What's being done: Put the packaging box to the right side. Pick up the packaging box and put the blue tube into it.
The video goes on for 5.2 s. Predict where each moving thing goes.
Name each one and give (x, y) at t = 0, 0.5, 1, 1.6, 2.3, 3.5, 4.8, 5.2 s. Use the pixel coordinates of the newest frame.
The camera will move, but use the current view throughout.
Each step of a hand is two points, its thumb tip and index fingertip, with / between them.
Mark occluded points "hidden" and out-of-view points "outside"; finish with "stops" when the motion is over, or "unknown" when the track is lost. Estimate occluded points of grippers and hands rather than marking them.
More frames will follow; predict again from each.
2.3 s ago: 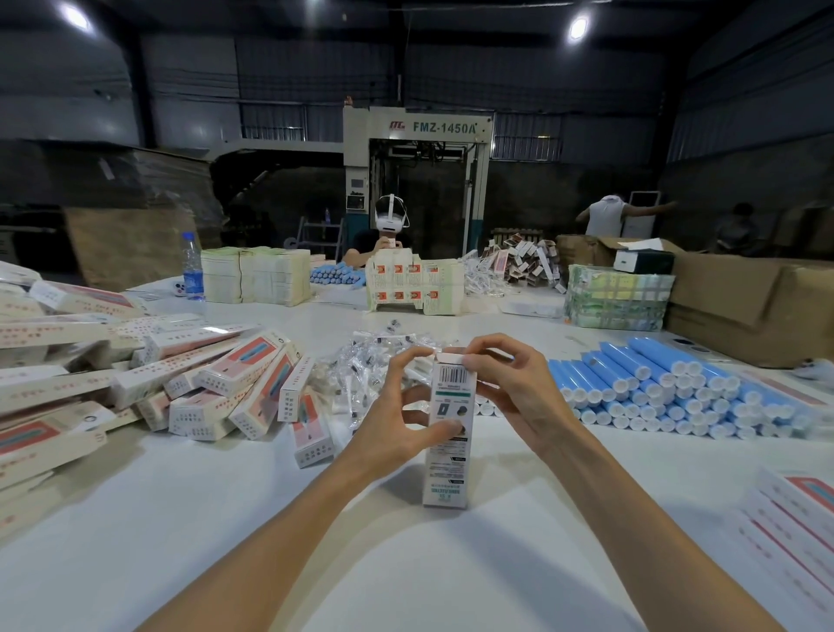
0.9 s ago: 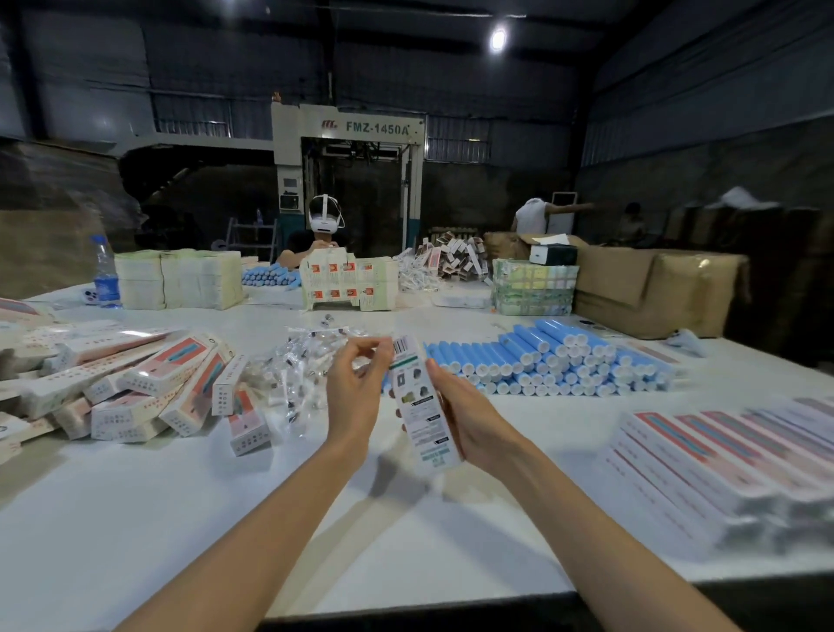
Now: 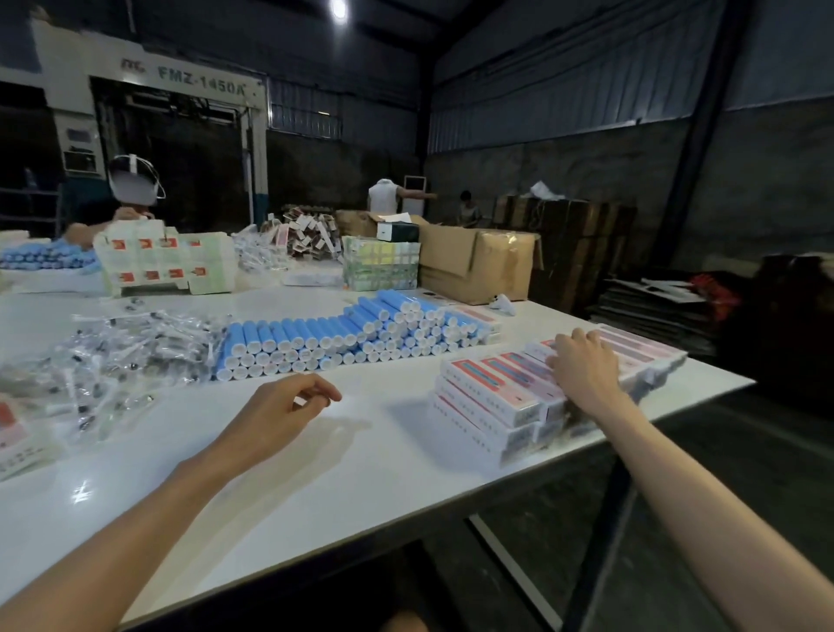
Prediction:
white printed packaging box: (593, 362) (576, 366) hidden hidden hidden hidden hidden hidden
white printed packaging box: outside outside (16, 363) (73, 330) (134, 374) (177, 377) (51, 383) (58, 379)
left hand: (322, 400)/(339, 400) (256, 398)/(272, 396) (40, 370)/(23, 361) (75, 334)/(48, 331) (175, 352)/(159, 358) (188, 370)/(182, 356) (49, 358)/(39, 354) (54, 357)/(47, 354)
right hand: (558, 355)/(565, 345) (427, 315)/(426, 334) (221, 391)/(216, 401) (213, 395)/(207, 402) (329, 316)/(327, 310) (339, 288)/(346, 277) (170, 352)/(164, 346) (163, 400)/(125, 384)

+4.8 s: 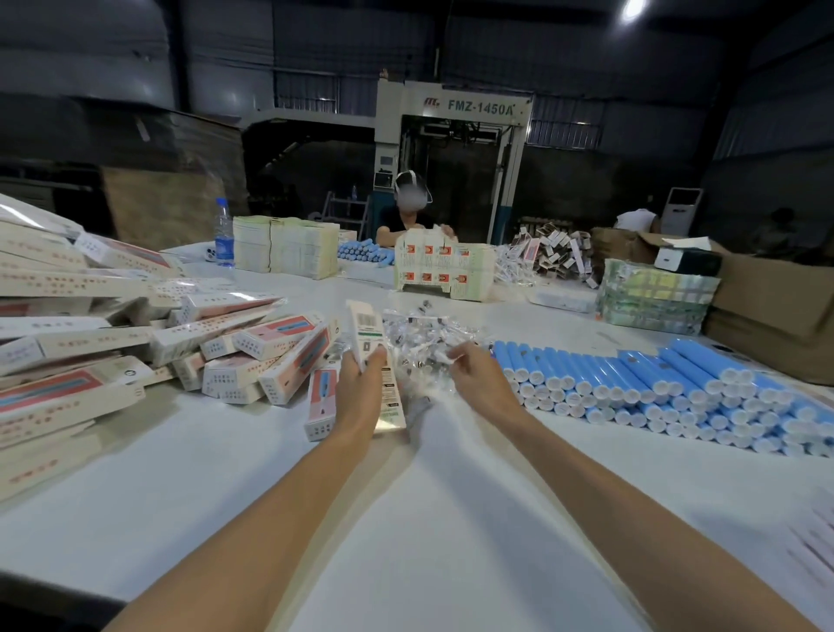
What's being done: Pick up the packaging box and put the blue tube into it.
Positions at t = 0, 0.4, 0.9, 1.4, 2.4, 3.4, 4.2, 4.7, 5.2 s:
white printed packaging box: (377, 371) (381, 370) (426, 376) (483, 407) (484, 410) (480, 412) stops
small plastic-wrapped brush head: hidden hidden (479, 382) (518, 298) hidden hidden hidden hidden hidden
left hand: (377, 348)/(371, 342) (380, 349)/(375, 343) (423, 362)/(422, 353) (488, 397)/(478, 372) (486, 396)/(463, 326) (486, 402)/(469, 337) (493, 402)/(462, 329) (490, 405)/(464, 330) (488, 402)/(470, 331)
right hand: (455, 364)/(450, 356) (440, 407)/(415, 382) (482, 387)/(474, 394) (519, 297)/(539, 273) (485, 378)/(494, 333) (498, 324)/(498, 307) (487, 337)/(492, 338) (492, 347)/(482, 339) (497, 359)/(481, 333)

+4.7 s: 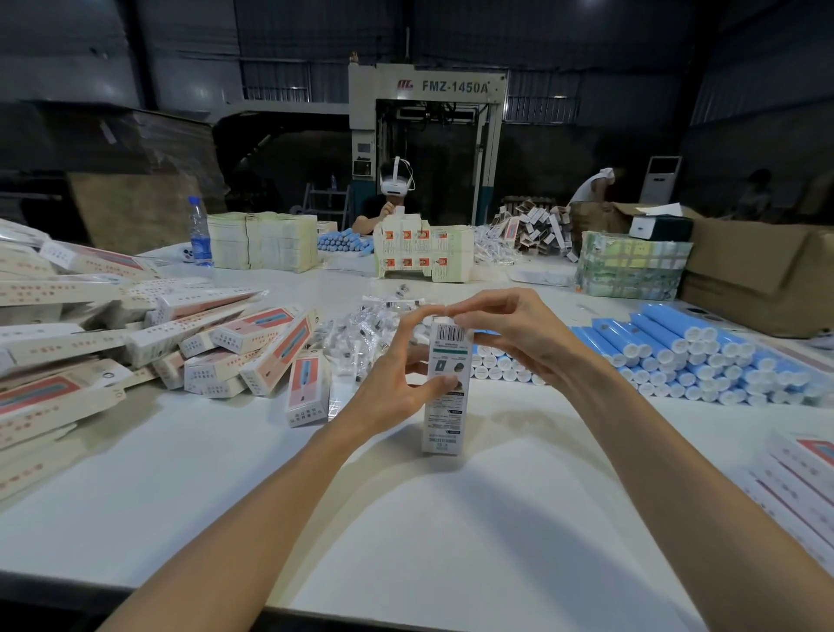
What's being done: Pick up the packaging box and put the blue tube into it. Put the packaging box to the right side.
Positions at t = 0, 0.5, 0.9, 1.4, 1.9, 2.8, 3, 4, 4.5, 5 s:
white printed packaging box: (447, 387) (445, 386) (445, 388) (466, 372) (708, 408) outside outside hidden hidden hidden
white printed packaging box: (308, 388) (308, 388) (308, 388) (308, 388) (308, 388) (308, 388) (308, 388) (320, 363) (401, 360) (427, 378)
left hand: (461, 377)/(433, 308) (459, 374)/(438, 309) (457, 374)/(438, 315) (463, 358)/(437, 305) (578, 419)/(568, 365) (569, 449)/(588, 452) (558, 437)/(575, 440) (324, 376)/(294, 352) (393, 345)/(403, 343) (437, 357)/(436, 352)
right hand: (458, 322)/(449, 315) (465, 333)/(448, 310) (465, 334)/(442, 311) (489, 352)/(457, 366) (663, 382)/(660, 372) outside (818, 376)/(810, 389) (483, 399)/(477, 406) (489, 393)/(480, 402) (613, 319)/(621, 321)

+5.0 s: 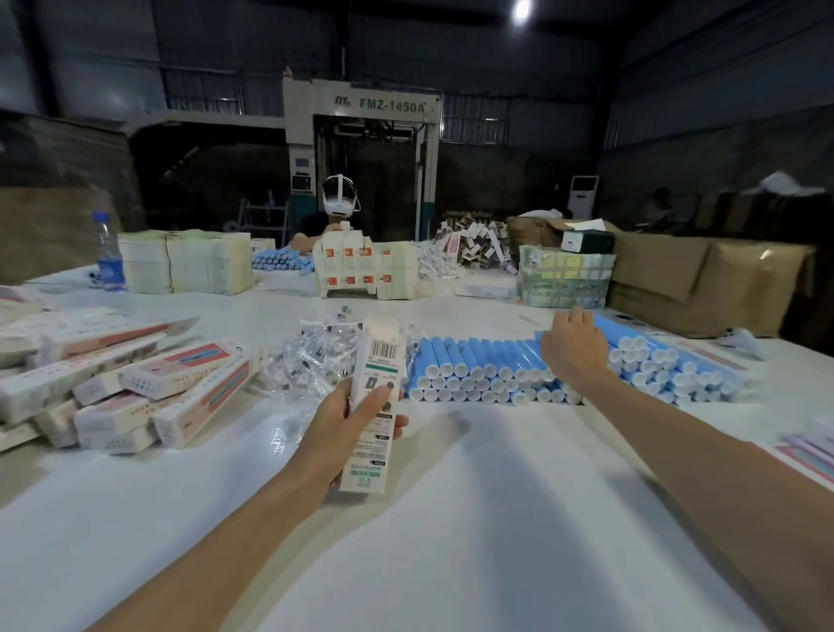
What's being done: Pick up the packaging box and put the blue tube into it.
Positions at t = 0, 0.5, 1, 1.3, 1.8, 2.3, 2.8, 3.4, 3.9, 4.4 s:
white printed packaging box: (373, 412) (376, 413) (384, 413) (385, 415) (383, 415) (383, 413) (354, 407) (338, 398) (343, 399) (359, 406)
blue tube: hidden (551, 347) (541, 347) (526, 303) (465, 275) (424, 296) hidden hidden hidden hidden
small plastic-wrapped brush head: hidden hidden hidden hidden hidden hidden hidden hidden (396, 349) (418, 294)
left hand: (384, 387)/(382, 380) (384, 389)/(386, 378) (395, 397)/(389, 381) (390, 398)/(388, 380) (393, 393)/(381, 369) (401, 391)/(385, 368) (364, 382)/(358, 366) (345, 380)/(338, 368) (352, 379)/(347, 365) (374, 384)/(366, 367)
right hand: (555, 333)/(562, 334) (559, 358)/(566, 340) (551, 356)/(556, 339) (529, 326)/(530, 330) (456, 263)/(487, 237) (407, 294)/(437, 239) (390, 310)/(388, 303) (401, 389)/(395, 358) (409, 373)/(396, 370) (429, 274)/(432, 268)

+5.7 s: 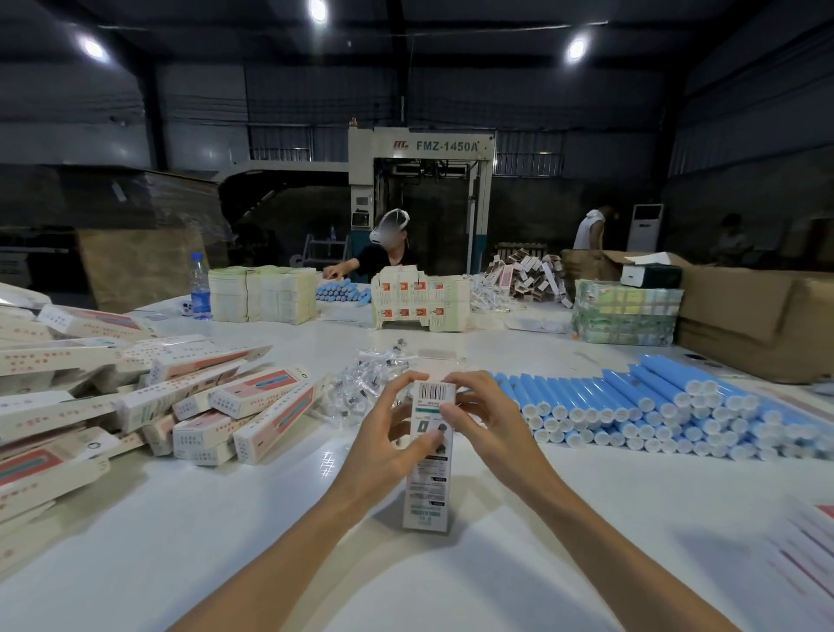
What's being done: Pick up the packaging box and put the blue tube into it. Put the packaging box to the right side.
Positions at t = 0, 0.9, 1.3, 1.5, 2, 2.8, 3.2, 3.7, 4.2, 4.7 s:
white printed packaging box: (430, 455) (441, 470) (444, 470) (444, 470) (435, 468) (578, 479) outside outside hidden hidden
left hand: (442, 430)/(424, 375) (457, 444)/(439, 387) (462, 445)/(428, 375) (461, 442)/(438, 375) (448, 440)/(426, 385) (539, 472)/(506, 394) (588, 533)/(615, 509) (573, 541)/(605, 535) (481, 470)/(480, 479) (296, 411)/(285, 389)
right hand: (444, 404)/(441, 387) (463, 379)/(461, 382) (464, 385)/(463, 386) (467, 387)/(461, 386) (449, 398)/(444, 388) (568, 450)/(551, 448) outside outside (498, 419)/(488, 425) (471, 450)/(459, 454)

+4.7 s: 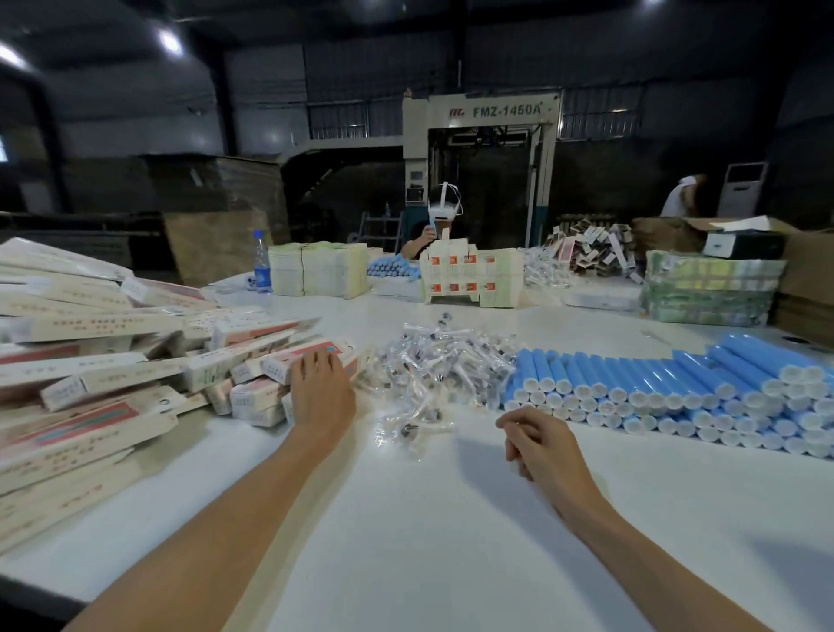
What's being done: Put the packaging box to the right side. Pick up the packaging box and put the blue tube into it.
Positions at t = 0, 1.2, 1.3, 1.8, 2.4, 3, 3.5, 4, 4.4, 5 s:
white printed packaging box: (326, 384) (471, 412) (469, 428) (480, 411) (498, 419) (494, 425) (463, 408) (420, 405) (425, 402) (471, 424)
blue tube: hidden hidden hidden (723, 361) (661, 305) (529, 313) hidden hidden hidden hidden
small plastic-wrapped brush head: hidden hidden hidden hidden hidden hidden hidden hidden (464, 381) (549, 323)
left hand: (340, 380)/(330, 359) (486, 373)/(477, 378) (489, 384)/(475, 388) (472, 381)/(480, 370) (501, 393)/(497, 375) (502, 390)/(498, 376) (459, 373)/(461, 365) (410, 370)/(419, 369) (418, 368)/(425, 365) (475, 389)/(480, 376)
right hand: (512, 428)/(499, 432) (563, 395)/(550, 388) (608, 374)/(598, 362) (718, 362)/(740, 348) (660, 318)/(665, 325) (521, 311)/(548, 254) (486, 332)/(491, 325) (472, 411)/(460, 383) (481, 415)/(464, 401) (581, 327)/(571, 317)

